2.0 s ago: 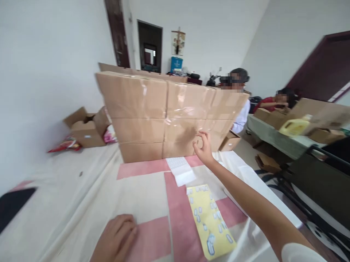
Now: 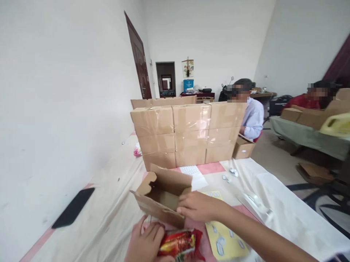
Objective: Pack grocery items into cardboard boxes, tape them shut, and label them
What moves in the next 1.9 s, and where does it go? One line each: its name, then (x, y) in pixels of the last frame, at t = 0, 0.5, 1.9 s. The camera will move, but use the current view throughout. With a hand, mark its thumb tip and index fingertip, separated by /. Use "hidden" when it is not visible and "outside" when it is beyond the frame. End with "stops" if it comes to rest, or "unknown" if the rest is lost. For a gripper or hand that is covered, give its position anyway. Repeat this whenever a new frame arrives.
brown cardboard box with torn flap edge: (163, 196) (178, 230) (178, 235)
red snack packet: (180, 245) outside (195, 242)
left hand: (173, 256)/(165, 238) outside/(134, 243) (176, 233)/(174, 229)
right hand: (178, 211)/(182, 217) outside/(183, 251) (209, 244)/(204, 220)

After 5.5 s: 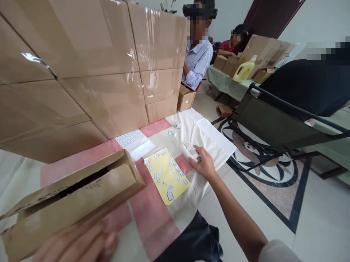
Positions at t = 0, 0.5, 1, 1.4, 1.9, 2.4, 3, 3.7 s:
strip of clear tape: hidden hidden hidden hidden hidden (196, 152) (198, 152) (199, 159)
left hand: (114, 223)/(111, 228) (193, 144)/(192, 144) (193, 144)/(192, 147) (193, 143)/(192, 146) (194, 144)/(192, 144) (198, 157)/(191, 132) stops
right hand: (190, 157)/(193, 145) (188, 158)/(195, 146) (191, 159)/(195, 149) (197, 153)/(198, 146) (196, 136)/(196, 144) (192, 148)/(198, 145) (195, 158)/(202, 151) (196, 163)/(203, 159)

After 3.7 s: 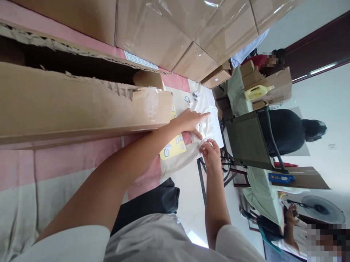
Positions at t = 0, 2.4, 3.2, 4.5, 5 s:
brown cardboard box with torn flap edge: (85, 95) (106, 112) (119, 123) (110, 112) (110, 111)
strip of clear tape: (205, 140) hidden outside hidden outside
right hand: (203, 142)/(208, 141) (149, 84)/(126, 67) (157, 77)/(134, 63) (155, 83)/(129, 77) (154, 80)/(127, 75)

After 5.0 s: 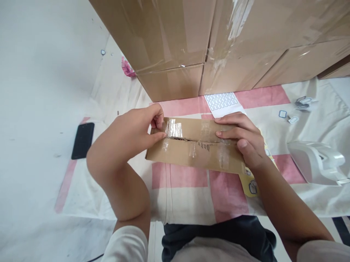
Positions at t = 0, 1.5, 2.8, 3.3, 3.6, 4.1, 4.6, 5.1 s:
strip of clear tape: (165, 131) (163, 142) (165, 142) (164, 146) (166, 147) (166, 142) (164, 136) (164, 132)
left hand: (160, 133)/(158, 128) (158, 140)/(155, 144) (159, 146)/(157, 147) (157, 149)/(155, 149) (159, 148)/(157, 149) (157, 143)/(157, 144) (162, 139)/(163, 137) (162, 135)/(167, 126)
right hand: (239, 141)/(215, 138) (248, 140)/(219, 136) (246, 140)/(218, 137) (247, 140)/(219, 136) (247, 140)/(219, 136) (247, 140)/(218, 136) (244, 140)/(218, 135) (243, 140)/(218, 134)

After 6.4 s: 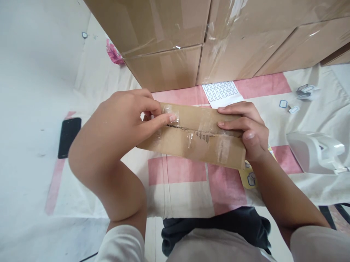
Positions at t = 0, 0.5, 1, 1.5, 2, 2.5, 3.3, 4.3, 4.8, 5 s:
brown cardboard box with torn flap edge: (195, 132) (194, 132) (194, 133) (195, 132) (196, 132) (195, 133) (198, 131) (188, 135) stops
left hand: (174, 115)/(163, 127) (180, 108)/(158, 128) (188, 114)/(163, 127) (189, 112)/(155, 131) (186, 109)/(149, 129) (191, 112)/(163, 127) (185, 107)/(161, 120) (163, 124)/(160, 90) (166, 118)/(165, 113) (165, 107)/(163, 116)
right hand: (248, 135)/(219, 128) (248, 134)/(219, 128) (248, 133)/(218, 129) (254, 129)/(220, 128) (246, 130)/(218, 127) (245, 129)/(219, 127) (241, 129)/(219, 126) (240, 130)/(217, 130) stops

